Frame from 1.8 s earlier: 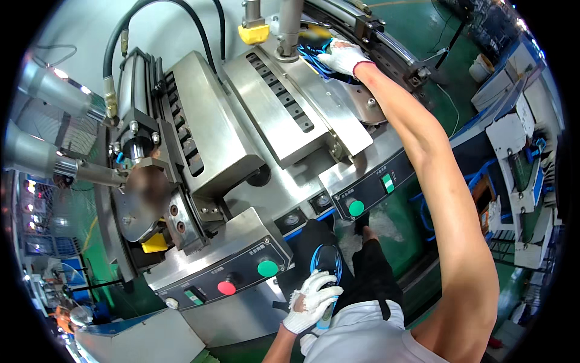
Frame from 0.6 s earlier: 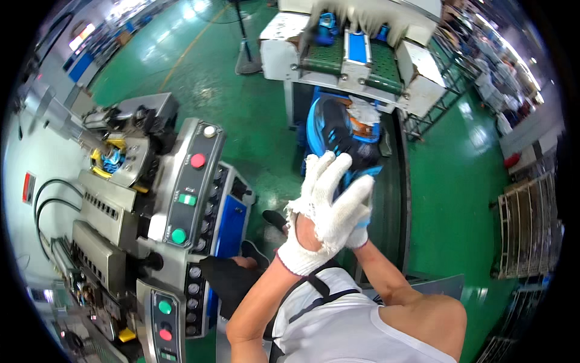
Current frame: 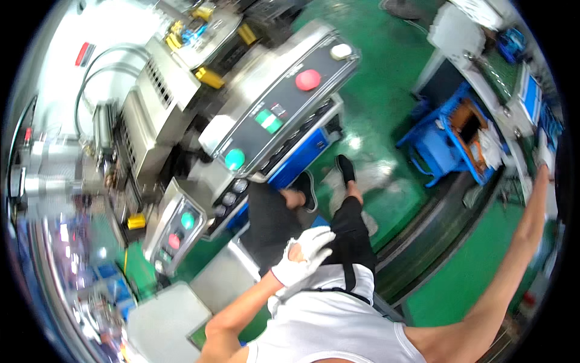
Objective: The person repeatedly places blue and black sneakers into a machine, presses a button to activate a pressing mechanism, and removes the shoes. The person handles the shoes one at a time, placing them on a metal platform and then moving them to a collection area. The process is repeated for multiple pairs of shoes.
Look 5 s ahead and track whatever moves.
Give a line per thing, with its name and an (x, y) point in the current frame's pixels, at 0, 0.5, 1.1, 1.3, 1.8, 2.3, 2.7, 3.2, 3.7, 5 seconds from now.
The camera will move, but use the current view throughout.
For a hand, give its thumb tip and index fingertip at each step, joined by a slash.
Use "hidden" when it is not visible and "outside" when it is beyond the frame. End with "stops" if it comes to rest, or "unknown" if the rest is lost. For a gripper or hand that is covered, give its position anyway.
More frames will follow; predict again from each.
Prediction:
blue and black sneaker: (140, 175) (140, 175) (140, 175) (140, 175) (140, 175) (140, 175) (144, 174) (145, 262) (219, 297) (216, 296)
blue and black sneaker: hidden (227, 348) (244, 346) (247, 345) (212, 314) (200, 247) (267, 225) (183, 222) (134, 173) (126, 185)
left hand: (327, 252)/(331, 237) (246, 286)/(245, 285) (239, 347)/(238, 354) (248, 341)/(248, 350) (243, 311)/(240, 304) (139, 208)/(126, 199) (141, 163)/(129, 165) (150, 275)/(135, 273) (232, 302)/(218, 304) (226, 300)/(214, 294)
right hand: (531, 136)/(537, 142) (428, 161)/(440, 148) (380, 149)/(382, 126) (391, 134)/(396, 115) (249, 248)/(254, 233) (245, 209)/(240, 214) (311, 223)/(298, 219) (232, 222)/(226, 204) (128, 166)/(134, 159) (224, 244)/(200, 221)

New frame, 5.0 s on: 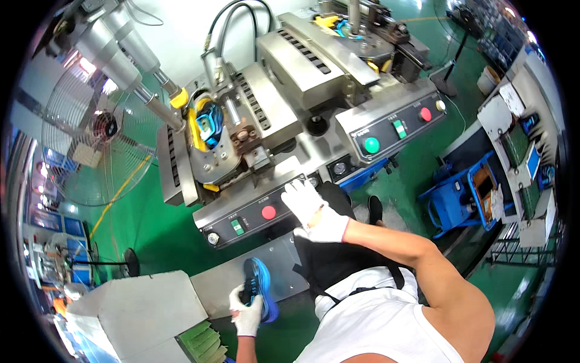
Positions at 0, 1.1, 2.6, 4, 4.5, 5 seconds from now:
blue and black sneaker: (343, 27) hidden hidden (351, 57) (341, 54) (374, 180)
blue and black sneaker: (257, 289) (534, 145) hidden (526, 133) stops
blue and black sneaker: hidden hidden outside (418, 201) (416, 209) (398, 66)
left hand: (258, 297)/(243, 288) (365, 246)/(364, 229) outside (347, 52)/(330, 38) (333, 33)/(331, 31) (360, 199)/(365, 189)
right hand: (297, 229)/(284, 196) (522, 133)/(526, 128) (404, 166)/(402, 150) (412, 239)/(418, 231) (416, 240)/(423, 226) (406, 87)/(410, 85)

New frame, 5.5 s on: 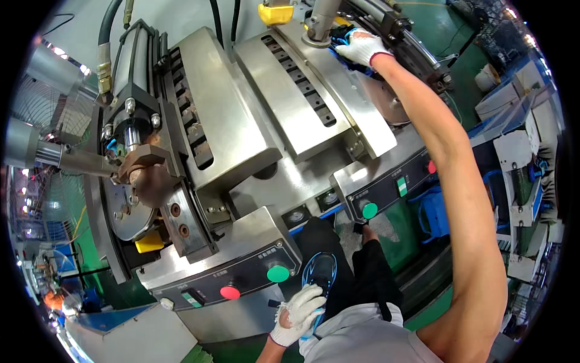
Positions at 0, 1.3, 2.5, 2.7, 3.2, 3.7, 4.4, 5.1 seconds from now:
blue and black sneaker: (317, 286) (515, 245) hidden hidden hidden hidden hidden hidden
blue and black sneaker: (111, 145) (111, 145) (111, 145) (111, 145) (111, 145) (111, 145) (149, 153) (216, 329)
blue and black sneaker: (352, 47) (366, 14) stops
blue and black sneaker: outside outside outside outside (258, 350) (290, 292) (377, 268) (139, 179)
left hand: (323, 312)/(325, 299) (484, 300)/(507, 288) outside outside (251, 359)/(242, 361) (246, 318)/(231, 296) (146, 139)/(122, 138) (229, 332)/(213, 331)
right hand: (340, 46)/(352, 43) (481, 254)/(499, 249) (403, 226)/(411, 202) (409, 214)/(412, 189) (365, 255)/(362, 229) (300, 307)/(283, 301) (403, 303)/(384, 255) (133, 168)/(140, 164)

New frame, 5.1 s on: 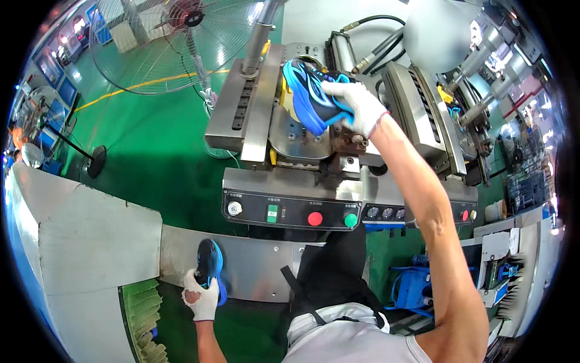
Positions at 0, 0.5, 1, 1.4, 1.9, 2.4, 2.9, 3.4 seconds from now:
blue and black sneaker: (209, 270) (211, 267) (211, 264) (211, 267) (212, 267) (213, 261) (246, 269) (448, 267)
blue and black sneaker: (315, 95) (312, 100) (321, 100) (321, 100) (312, 102) (311, 101) (336, 103) (336, 103)
left hand: (215, 282)/(198, 272) (220, 289)/(203, 277) (221, 284)/(204, 272) (219, 286)/(203, 275) (220, 289)/(203, 278) (220, 281)/(203, 270) (238, 272)/(222, 258) (449, 292)/(458, 269)
right hand: (324, 86)/(321, 89) (309, 97)/(317, 94) (315, 67)/(321, 62) (315, 61)/(319, 62) (301, 92)/(319, 91) (299, 88)/(316, 85) (343, 240)/(358, 205) (435, 290)/(454, 284)

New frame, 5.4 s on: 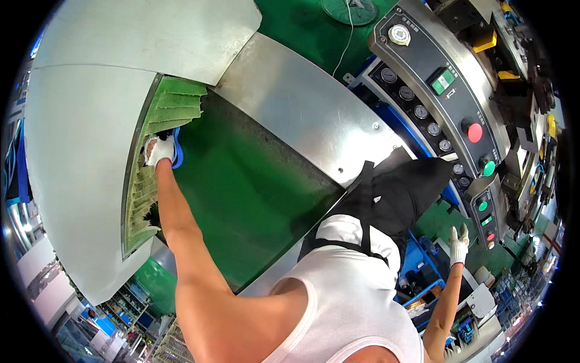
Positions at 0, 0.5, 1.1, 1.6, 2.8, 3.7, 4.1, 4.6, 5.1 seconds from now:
blue and black sneaker: (550, 184) (550, 184) (550, 184) (550, 184) (443, 208) (454, 246) (463, 337) (420, 359) hidden
blue and black sneaker: (172, 148) (259, 158) (486, 225) (457, 270) (539, 175) (547, 180) stops
left hand: (174, 136)/(159, 139) (261, 169)/(246, 149) (446, 243)/(456, 234) (540, 173)/(546, 157) (420, 215)/(431, 219) (419, 209)/(428, 212) (448, 287)/(454, 296) (410, 298)/(421, 303) (388, 196)/(396, 187)
right hand: (452, 229)/(463, 224) (425, 230)/(439, 218) (421, 228)/(435, 207) (435, 271)/(436, 261) (539, 172)/(538, 178) (466, 187)/(490, 187) (419, 279)/(436, 290) (413, 348)/(418, 351) (425, 344)/(416, 349)

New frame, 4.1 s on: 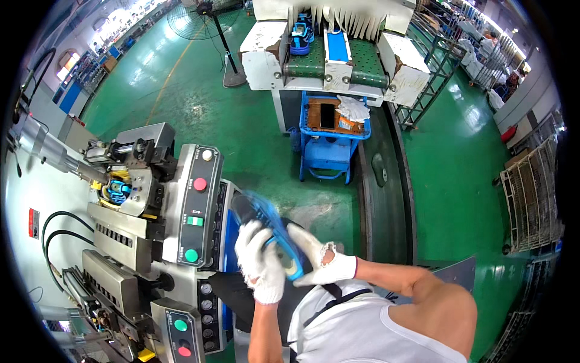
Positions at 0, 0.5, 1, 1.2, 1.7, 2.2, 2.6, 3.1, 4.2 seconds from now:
blue and black sneaker: (269, 234) (381, 53) hidden hidden hidden hidden (253, 228) stops
blue and black sneaker: (112, 325) (112, 325) (112, 325) (112, 325) (112, 325) (112, 325) (112, 325) (112, 325) outside
blue and black sneaker: hidden hidden hidden hidden outside outside outside (253, 360) (210, 293)
left hand: (272, 245)/(269, 233) (327, 237)/(321, 219) (265, 335)/(256, 333) (293, 362)/(288, 362) outside outside outside outside outside
right hand: (296, 271)/(293, 225) (380, 72)/(376, 61) (363, 56)/(377, 57) (330, 127)/(334, 121) (286, 190)/(276, 181) (283, 164)/(275, 153) (265, 225)/(257, 215) (243, 342)/(245, 348) (238, 297)/(225, 289)

